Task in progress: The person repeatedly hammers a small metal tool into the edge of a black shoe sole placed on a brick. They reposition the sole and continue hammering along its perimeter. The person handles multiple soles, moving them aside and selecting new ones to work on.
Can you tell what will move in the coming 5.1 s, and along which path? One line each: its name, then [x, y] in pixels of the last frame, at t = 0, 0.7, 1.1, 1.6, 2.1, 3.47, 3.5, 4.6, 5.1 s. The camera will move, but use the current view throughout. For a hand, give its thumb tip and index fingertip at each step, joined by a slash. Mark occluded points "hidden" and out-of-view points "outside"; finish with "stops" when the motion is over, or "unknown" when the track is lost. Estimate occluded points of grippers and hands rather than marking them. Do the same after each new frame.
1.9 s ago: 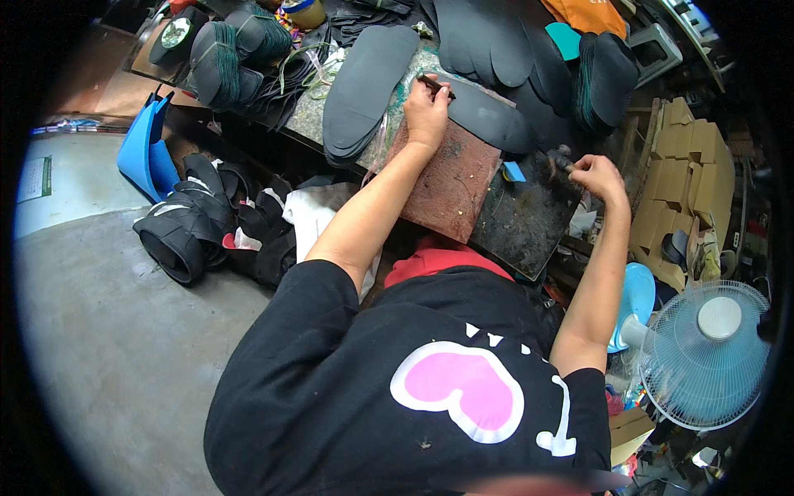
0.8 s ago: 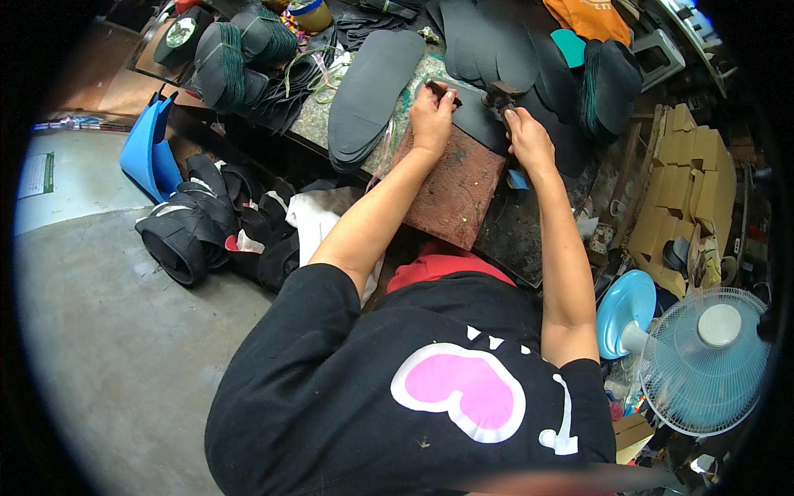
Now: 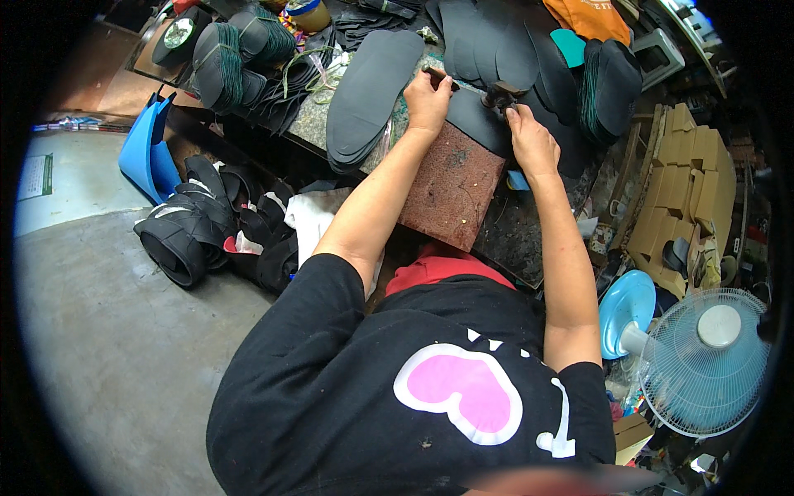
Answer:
claw hammer with wooden handle: [502, 97] [499, 94] [490, 69] [500, 95] [518, 49] [512, 80] [517, 84] [528, 91] [529, 98]
small metal punch: [438, 77] [448, 72] [464, 73] [437, 73] [443, 77] [474, 79] [467, 77] [460, 80] [466, 79]
left hand: [449, 78]/[443, 78] [459, 80]/[452, 73] [470, 83]/[464, 77] [448, 73]/[446, 73] [454, 79]/[451, 77] [474, 85]/[470, 80] [472, 83]/[468, 79] [470, 83]/[466, 82] [478, 87]/[472, 84]
right hand: [510, 110]/[517, 112] [508, 105]/[515, 106] [500, 90]/[509, 77] [510, 113]/[519, 103] [523, 84]/[531, 68] [525, 103]/[533, 91] [523, 105]/[532, 94] [535, 112]/[544, 99] [535, 120]/[545, 109]

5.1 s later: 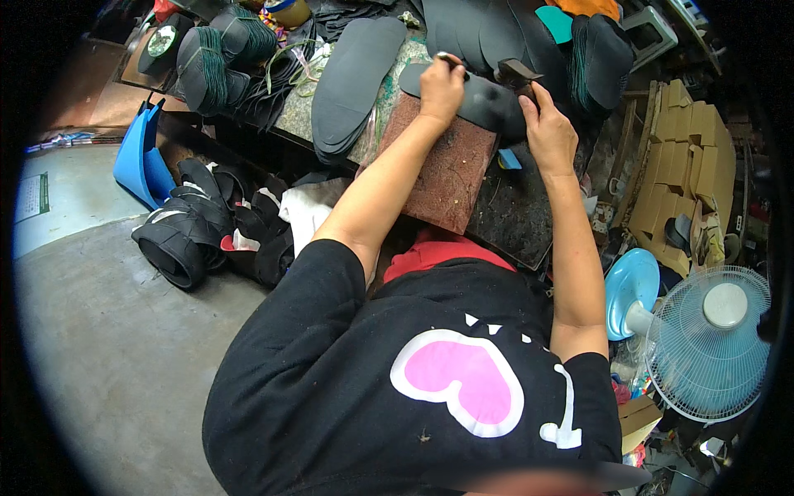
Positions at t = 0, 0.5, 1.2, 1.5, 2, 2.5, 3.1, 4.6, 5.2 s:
claw hammer with wooden handle: [515, 74] [543, 41] [506, 81] [506, 81] [508, 81] [507, 81] [508, 80] [490, 59] [498, 77]
small metal punch: [450, 61] [469, 65] [405, 59] [427, 64] [430, 62] [455, 65] [421, 63] [461, 63] [435, 65]
left hand: [463, 67]/[457, 65] [476, 73]/[470, 66] [417, 56]/[413, 53] [440, 66]/[436, 63] [442, 64]/[437, 62] [467, 69]/[468, 67] [433, 62]/[430, 62] [462, 68]/[455, 64] [444, 65]/[442, 64]
right hand: [523, 97]/[533, 86] [537, 86]/[547, 63] [515, 100]/[525, 91] [514, 101]/[526, 91] [514, 100]/[526, 92] [514, 101]/[527, 93] [515, 100]/[527, 92] [501, 81]/[511, 70] [508, 95]/[518, 85]

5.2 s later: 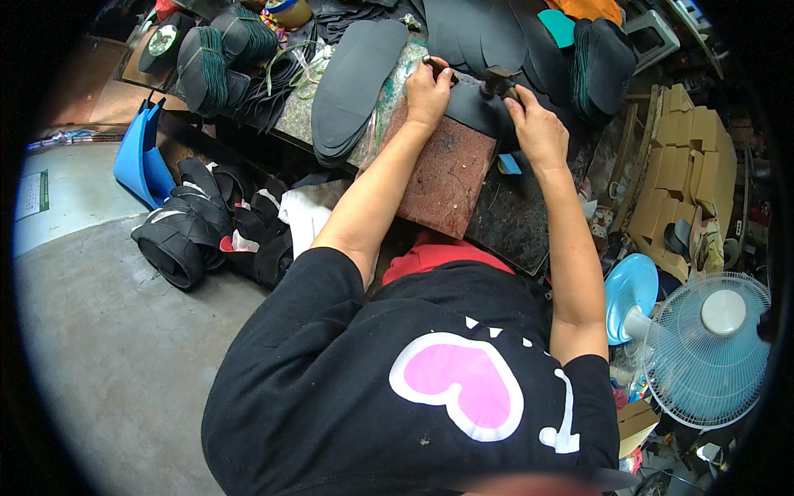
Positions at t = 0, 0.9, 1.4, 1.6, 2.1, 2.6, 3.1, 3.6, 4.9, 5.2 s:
claw hammer with wooden handle: [500, 82] [513, 76] [518, 65] [529, 57] [523, 76] [523, 77] [505, 86] [513, 54] [519, 78] [539, 32]
small metal punch: [437, 68] [463, 68] [452, 68] [477, 71] [455, 69] [478, 75] [423, 69] [434, 68] [441, 68] [448, 68]
left hand: [446, 69]/[443, 68] [467, 77]/[463, 71] [462, 73]/[457, 71] [478, 80]/[474, 75] [467, 74]/[463, 71] [482, 82]/[478, 75] [436, 68]/[434, 67] [446, 73]/[440, 70] [452, 68]/[449, 69] [461, 73]/[454, 69]
right hand: [509, 100]/[519, 90] [518, 97]/[528, 87] [526, 90]/[537, 77] [527, 89]/[538, 72] [531, 97]/[542, 86] [525, 97]/[537, 87] [513, 104]/[525, 96] [520, 79]/[530, 67] [527, 98]/[538, 89] [536, 78]/[547, 61]

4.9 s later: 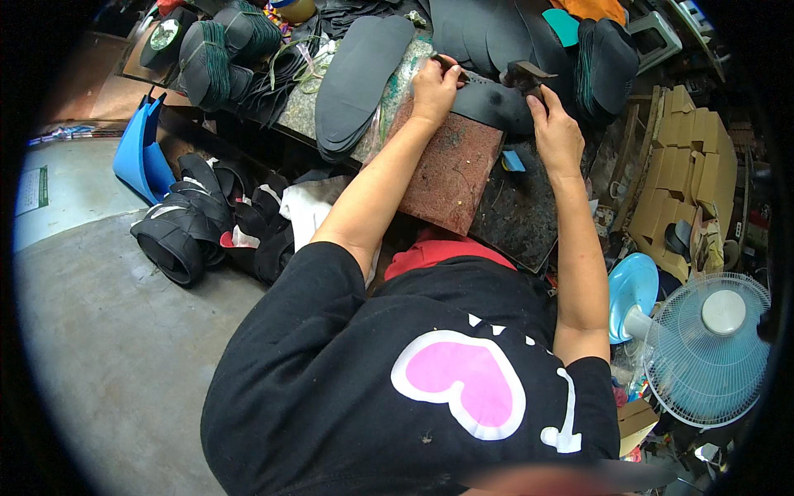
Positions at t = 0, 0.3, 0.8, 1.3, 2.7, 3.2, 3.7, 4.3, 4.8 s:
claw hammer with wooden handle: [524, 76] [546, 31] [534, 76] [507, 86] [506, 84] [525, 42] [510, 83] [520, 86] [541, 52]
small metal punch: [445, 64] [453, 65] [448, 66] [449, 69] [430, 65] [452, 63] [445, 67] [448, 66] [470, 69]
left hand: [456, 65]/[453, 65] [466, 70]/[458, 66] [457, 65]/[456, 65] [459, 69]/[458, 68] [443, 63]/[441, 63] [463, 74]/[454, 68] [454, 67]/[453, 67] [457, 70]/[455, 67] [476, 77]/[472, 73]
right hand: [532, 96]/[543, 87] [543, 76]/[554, 59] [542, 95]/[552, 86] [516, 102]/[527, 94] [514, 102]/[524, 93] [528, 82]/[536, 70] [519, 102]/[528, 92] [526, 108]/[536, 98] [534, 91]/[545, 69]

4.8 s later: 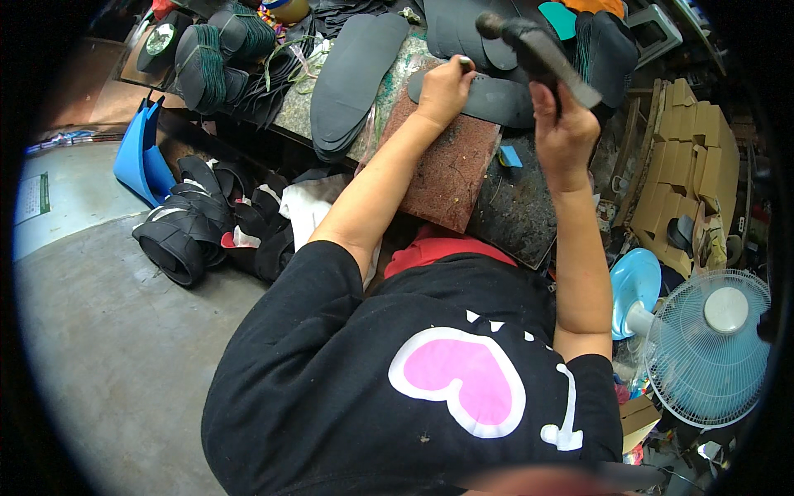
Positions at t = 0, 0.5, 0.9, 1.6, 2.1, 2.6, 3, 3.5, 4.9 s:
claw hammer with wooden handle: [535, 46] [505, 90] [516, 61] [520, 64] [502, 83] [510, 66] [504, 90] [526, 46] [576, 45]
small metal punch: [465, 64] [434, 59] [438, 65] [433, 61] [443, 65] [474, 68] [438, 67] [458, 64] [385, 56]
black shoe sole: [481, 98] [481, 98] [481, 98] [481, 98] [481, 98] [481, 98] [481, 98] [481, 98] [532, 53]
left hand: [472, 73]/[467, 69] [449, 58]/[448, 58] [450, 68]/[448, 66] [446, 60]/[445, 61] [455, 66]/[453, 66] [478, 77]/[473, 71] [450, 66]/[450, 65] [466, 73]/[460, 68] [397, 56]/[395, 55]
right hand: [528, 86]/[539, 63] [516, 108]/[526, 97] [523, 85]/[533, 71] [528, 89]/[538, 77] [510, 101]/[519, 91] [512, 91]/[524, 77] [514, 109]/[523, 98] [527, 85]/[535, 65] [556, 68]/[572, 59]

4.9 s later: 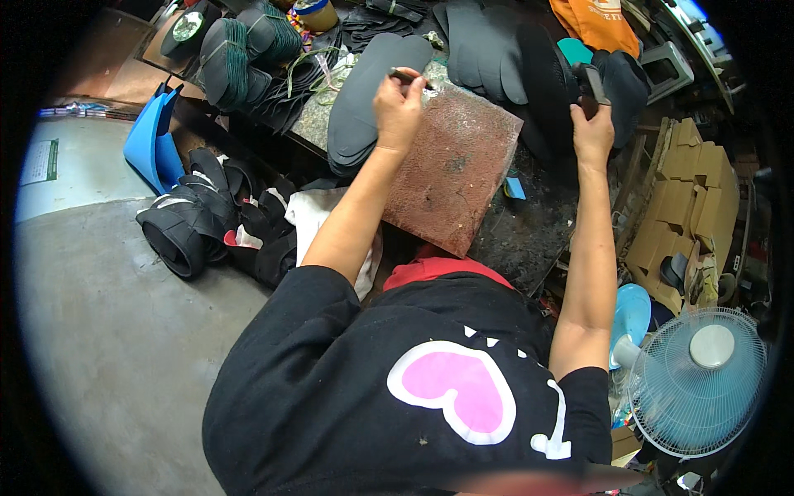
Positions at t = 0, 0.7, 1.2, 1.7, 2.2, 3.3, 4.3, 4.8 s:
claw hammer with wooden handle: [589, 84] [525, 101] [468, 116] [528, 107] [514, 102] [512, 118] [519, 79] [510, 118]
small metal punch: [407, 78] [370, 79] [382, 75] [419, 116] [434, 116] [434, 106] [470, 87] [431, 84]
black shoe sole: [547, 92] [546, 116] stops
black shoe sole: [368, 94] [385, 90] [395, 110] [456, 122] [466, 123] [473, 134] stops
left hand: [418, 80]/[416, 79] [380, 85]/[369, 83] [391, 82]/[384, 80] [430, 113]/[429, 112] [443, 120]/[437, 116] [443, 105]/[439, 104] [470, 94]/[464, 88] [440, 82]/[438, 82]
right hand: [568, 106]/[584, 98] [510, 125]/[519, 119] [457, 143]/[461, 135] [506, 142]/[512, 126] [521, 129]/[526, 105] [515, 130]/[527, 123] [514, 111]/[524, 96] [519, 138]/[529, 125]

